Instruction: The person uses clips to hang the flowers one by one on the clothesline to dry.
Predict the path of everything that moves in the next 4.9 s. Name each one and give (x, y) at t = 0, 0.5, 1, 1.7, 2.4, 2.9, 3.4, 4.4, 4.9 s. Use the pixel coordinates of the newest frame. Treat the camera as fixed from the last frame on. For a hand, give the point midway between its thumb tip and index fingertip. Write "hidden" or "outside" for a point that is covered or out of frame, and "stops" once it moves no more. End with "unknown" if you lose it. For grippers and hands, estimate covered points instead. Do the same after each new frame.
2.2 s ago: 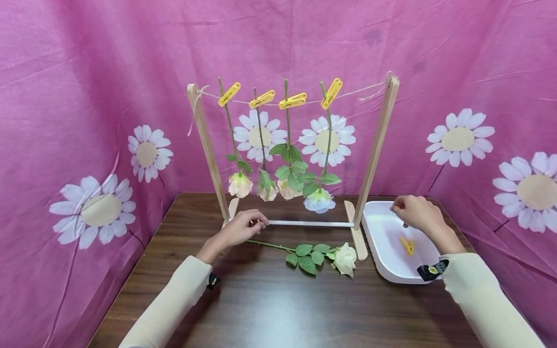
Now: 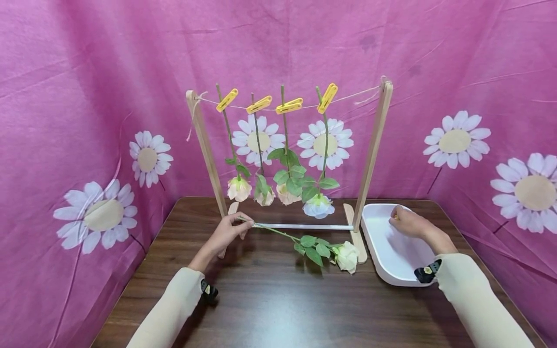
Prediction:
cream white rose with leafy stem: (310, 245) (295, 234) (293, 230) (299, 218) (305, 218) (318, 212) (340, 194) (348, 169) (348, 166)
yellow plastic clothespin: (391, 223) (388, 217) (384, 207) (382, 194) (385, 175) (386, 156) (392, 132) (369, 84) (359, 91)
left hand: (257, 224) (253, 205) (266, 205) (289, 208) (307, 201) (330, 192) (354, 170) (361, 140) (363, 137)
right hand: (401, 221) (396, 219) (385, 211) (384, 195) (386, 173) (390, 155) (396, 129) (386, 68) (378, 73)

